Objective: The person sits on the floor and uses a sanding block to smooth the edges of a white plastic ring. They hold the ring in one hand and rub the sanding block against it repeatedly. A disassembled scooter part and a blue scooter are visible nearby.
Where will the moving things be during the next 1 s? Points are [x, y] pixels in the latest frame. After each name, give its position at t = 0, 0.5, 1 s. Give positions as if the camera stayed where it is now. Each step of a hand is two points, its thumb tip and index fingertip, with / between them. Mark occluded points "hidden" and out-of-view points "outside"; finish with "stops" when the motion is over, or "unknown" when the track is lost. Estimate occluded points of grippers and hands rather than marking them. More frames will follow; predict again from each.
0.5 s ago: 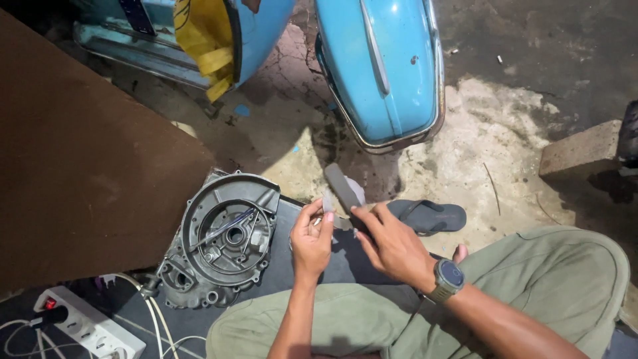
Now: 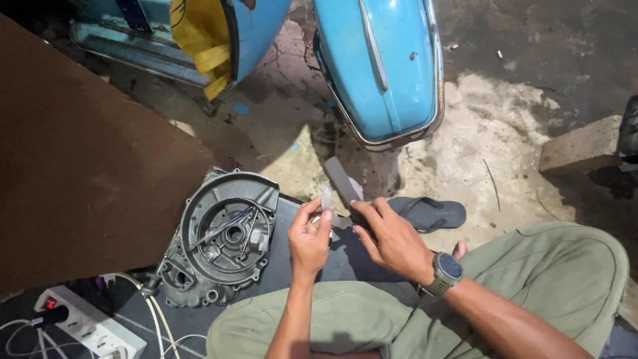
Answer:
gray sanding block: [344, 186] [356, 172] [350, 177]
white plastic ring: [328, 200] [320, 188] [322, 190]
right hand: [358, 230]/[352, 203] [368, 216]/[365, 186] [368, 223]/[360, 197]

